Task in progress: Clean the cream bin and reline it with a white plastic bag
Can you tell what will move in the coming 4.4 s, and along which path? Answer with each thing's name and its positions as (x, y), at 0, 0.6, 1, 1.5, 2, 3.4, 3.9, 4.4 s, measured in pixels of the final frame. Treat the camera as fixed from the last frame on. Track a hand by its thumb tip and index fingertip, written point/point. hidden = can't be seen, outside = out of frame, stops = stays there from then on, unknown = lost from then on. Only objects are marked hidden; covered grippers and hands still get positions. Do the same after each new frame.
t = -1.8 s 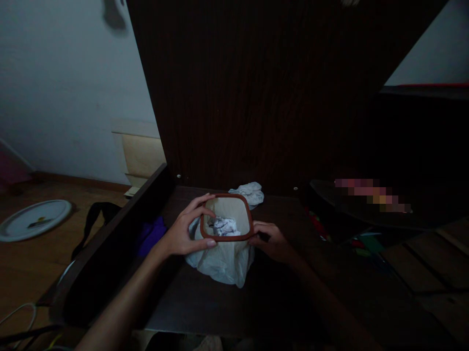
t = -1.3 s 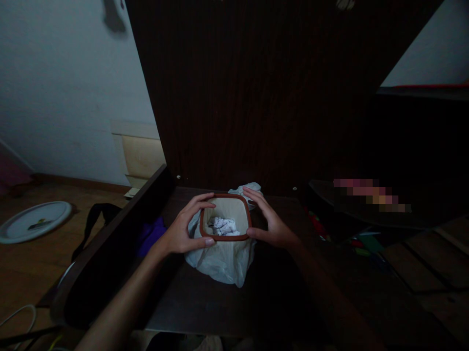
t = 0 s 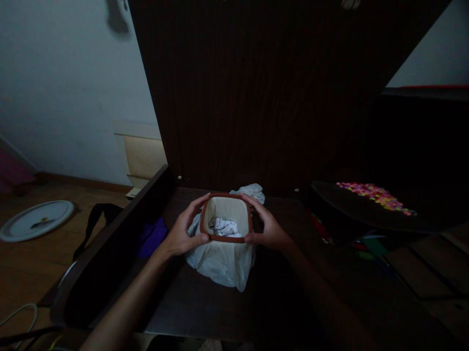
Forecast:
brown bin rim ring: (226, 217) (226, 219) (227, 219) (227, 218) (228, 180) (260, 202) (264, 210) (238, 219)
small cream bin: (226, 238) (226, 238) (226, 238) (226, 238) (226, 238) (237, 245) (236, 242) (237, 241)
white plastic bin liner: (223, 262) (223, 262) (223, 262) (223, 262) (223, 262) (229, 269) stops
left hand: (209, 240)/(211, 198) (209, 246)/(209, 201) (211, 248)/(210, 203) (211, 248)/(207, 197) (212, 203)/(210, 178) (231, 240)/(223, 238) (237, 242)/(225, 232) (226, 244)/(221, 196)
right hand: (243, 242)/(239, 196) (241, 244)/(239, 197) (240, 244)/(237, 196) (241, 251)/(239, 193) (260, 186)/(245, 164) (271, 184)/(270, 192) (271, 190)/(266, 192) (243, 195)/(240, 198)

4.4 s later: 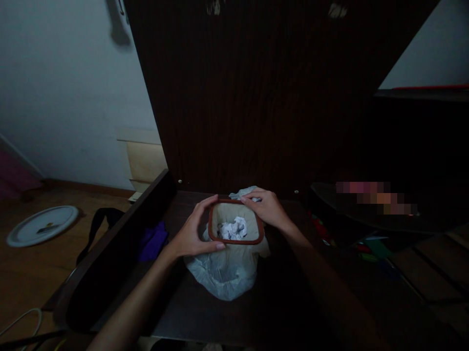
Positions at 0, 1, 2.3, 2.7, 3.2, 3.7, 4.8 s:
left hand: (224, 246)/(219, 199) (224, 242)/(219, 203) (230, 239)/(222, 201) (231, 240)/(221, 202) (231, 239)/(223, 202) (230, 239)/(222, 202) (235, 240)/(234, 200)
right hand: (240, 197)/(239, 201) (252, 250)/(245, 199) (254, 231)/(248, 200) (254, 237)/(248, 203) (252, 240)/(246, 205) (252, 241)/(246, 204) (250, 241)/(249, 199)

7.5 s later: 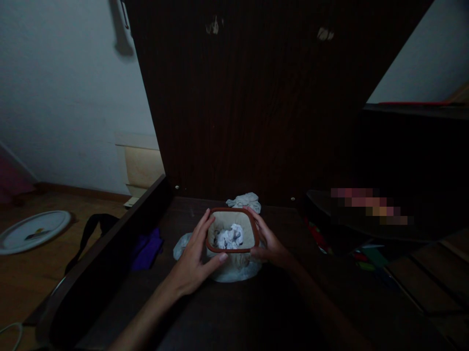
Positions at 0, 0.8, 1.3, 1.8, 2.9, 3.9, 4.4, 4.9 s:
brown bin rim ring: (232, 230) (207, 219) (184, 189) (173, 184) (169, 182) stops
small cream bin: (232, 245) (208, 238) (186, 206) (176, 201) (172, 201) stops
white plastic bin liner: (229, 266) (209, 263) (190, 220) (182, 213) (171, 213) stops
crumpled white wipe: (245, 202) (245, 202) (245, 202) (226, 207) (212, 202) stops
left hand: (223, 253)/(215, 218) (208, 244)/(206, 239) (178, 205)/(177, 206) (163, 198)/(166, 194) (214, 222)/(221, 212) (229, 252)/(233, 233) (227, 255)/(233, 233) (227, 255)/(233, 234)
right hand: (252, 253)/(247, 207) (216, 249)/(222, 225) (235, 228)/(237, 212) (227, 218)/(233, 203) (253, 245)/(251, 222) (244, 251)/(241, 234) (245, 258)/(241, 239) (245, 258)/(241, 239)

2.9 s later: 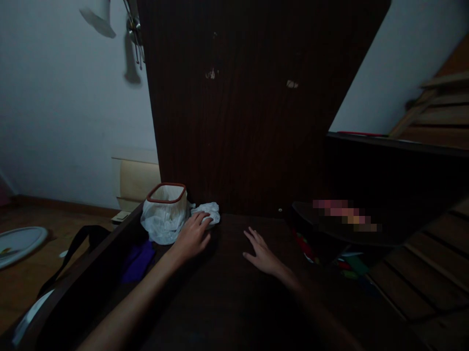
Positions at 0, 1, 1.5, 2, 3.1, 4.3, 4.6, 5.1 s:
left hand: (208, 231)/(214, 221) (222, 262)/(226, 244) (220, 265)/(225, 243) (219, 265)/(226, 244) unknown
right hand: (245, 255)/(243, 232) (236, 261)/(233, 244) (237, 268)/(233, 249) stops

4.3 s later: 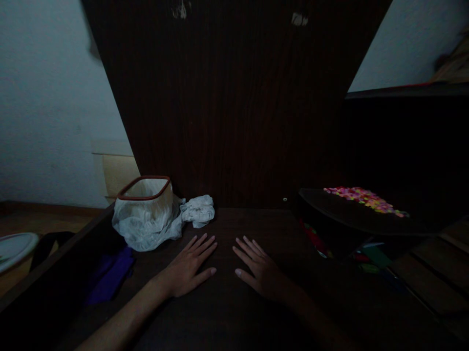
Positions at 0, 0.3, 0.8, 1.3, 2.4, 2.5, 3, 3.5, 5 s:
brown bin rim ring: (144, 188) (144, 188) (144, 188) (147, 188) (184, 196) (197, 205) (218, 222) (228, 226) (221, 230)
small cream bin: (147, 211) (147, 211) (147, 211) (150, 209) (188, 224) (200, 232) (219, 242) (228, 246) (221, 251)
white plastic bin liner: (147, 224) (147, 224) (147, 224) (157, 225) (197, 243) (208, 251) (225, 262) (225, 278) (217, 280)

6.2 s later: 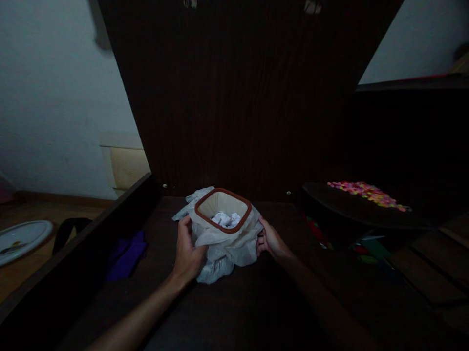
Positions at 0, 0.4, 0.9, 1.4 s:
left hand: (208, 234)/(195, 216) (185, 227)/(187, 216) (187, 230)/(189, 222) (196, 218)/(200, 218)
right hand: (255, 217)/(251, 229) (263, 213)/(257, 213) (261, 241)/(261, 242) (254, 233)/(249, 227)

